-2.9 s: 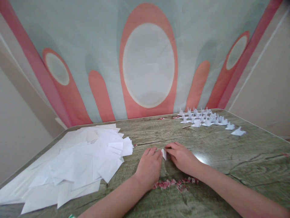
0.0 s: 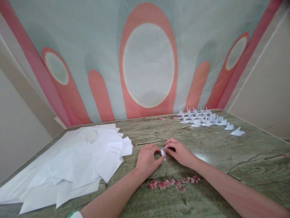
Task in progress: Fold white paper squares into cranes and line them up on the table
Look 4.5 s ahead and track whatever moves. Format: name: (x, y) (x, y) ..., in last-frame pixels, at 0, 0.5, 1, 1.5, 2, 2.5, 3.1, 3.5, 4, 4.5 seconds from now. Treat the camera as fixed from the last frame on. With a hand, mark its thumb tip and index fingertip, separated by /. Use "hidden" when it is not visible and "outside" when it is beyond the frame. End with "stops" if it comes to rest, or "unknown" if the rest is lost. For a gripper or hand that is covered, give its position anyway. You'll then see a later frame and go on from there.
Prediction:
left hand: (164, 157)/(161, 154) (162, 154)/(160, 153) (162, 153)/(161, 153) (161, 153)/(161, 152) (160, 153)/(161, 152) (160, 153)/(161, 152) (159, 153)/(162, 154) (160, 155)/(163, 156) (162, 160)/(163, 159) (168, 169)/(165, 155)
right hand: (165, 149)/(165, 152) (165, 150)/(165, 153) (165, 152)/(164, 154) (165, 153)/(165, 155) (164, 153)/(164, 153) (164, 152)/(164, 153) (164, 152)/(162, 153) (164, 153)/(163, 154) (165, 154)/(164, 154) (172, 150)/(163, 148)

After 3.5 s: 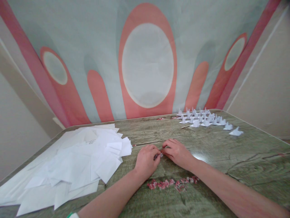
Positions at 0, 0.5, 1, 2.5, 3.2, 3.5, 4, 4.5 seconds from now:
left hand: (159, 155)/(162, 156) (161, 160)/(162, 159) (168, 169)/(164, 156) (160, 154)/(160, 156) (161, 156)/(161, 157) (161, 157)/(162, 159) (159, 155)/(161, 156) (163, 152)/(164, 155)
right hand: (164, 153)/(162, 154) (165, 154)/(164, 154) (171, 150)/(163, 148) (165, 153)/(165, 155) (167, 154)/(164, 154) (167, 154)/(165, 156) (166, 154)/(164, 154) (164, 152)/(160, 153)

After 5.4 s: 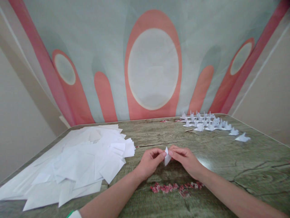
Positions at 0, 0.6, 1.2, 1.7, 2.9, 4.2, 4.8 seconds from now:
left hand: (167, 154)/(167, 160) (167, 155)/(167, 161) (167, 155)/(171, 161) (170, 158)/(171, 160) (167, 153)/(165, 154) stops
right hand: (170, 152)/(169, 161) (168, 154)/(165, 157) (169, 152)/(168, 156) (169, 153)/(168, 158) (169, 153)/(166, 155) (167, 154)/(166, 154) (166, 154)/(167, 150)

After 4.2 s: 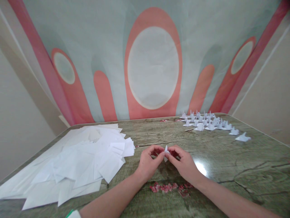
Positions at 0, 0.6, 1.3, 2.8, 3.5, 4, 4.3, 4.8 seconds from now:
right hand: (167, 154)/(165, 154) (166, 154)/(167, 150) (168, 154)/(164, 147) (169, 153)/(166, 154) (168, 152)/(168, 155) (167, 152)/(167, 156) (168, 152)/(167, 156) (169, 150)/(170, 156)

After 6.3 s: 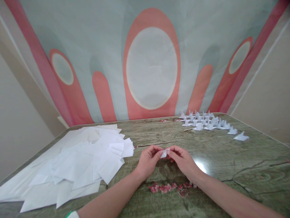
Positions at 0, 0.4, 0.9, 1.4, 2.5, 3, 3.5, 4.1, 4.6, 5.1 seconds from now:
left hand: (165, 152)/(164, 153) (160, 146)/(163, 151) (166, 153)/(166, 158) (166, 153)/(166, 158) (166, 154)/(165, 158) (166, 156)/(165, 158) (165, 153)/(166, 155) (166, 154)/(166, 156) (163, 152)/(166, 156) (164, 152)/(163, 156)

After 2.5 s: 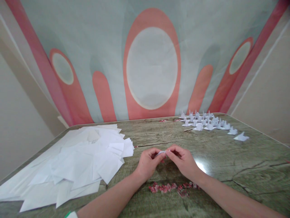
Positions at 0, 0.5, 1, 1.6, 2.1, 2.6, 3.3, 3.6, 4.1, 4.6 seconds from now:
white folded paper crane: (162, 153) (161, 154) (163, 152) (164, 152) (164, 150) (165, 151) (168, 148) (168, 148) (167, 150) (168, 151)
left hand: (166, 154)/(165, 158) (166, 156)/(165, 158) (165, 153)/(166, 155) (166, 154)/(166, 156) (163, 152)/(166, 156) (164, 152)/(163, 156) (167, 158)/(164, 154) (166, 157)/(165, 152) (166, 159)/(166, 153) (168, 159)/(169, 154)
right hand: (168, 152)/(166, 156) (167, 152)/(166, 156) (166, 153)/(165, 153) (167, 153)/(167, 155) (167, 153)/(167, 157) (167, 151)/(167, 155) (170, 147)/(169, 152) stops

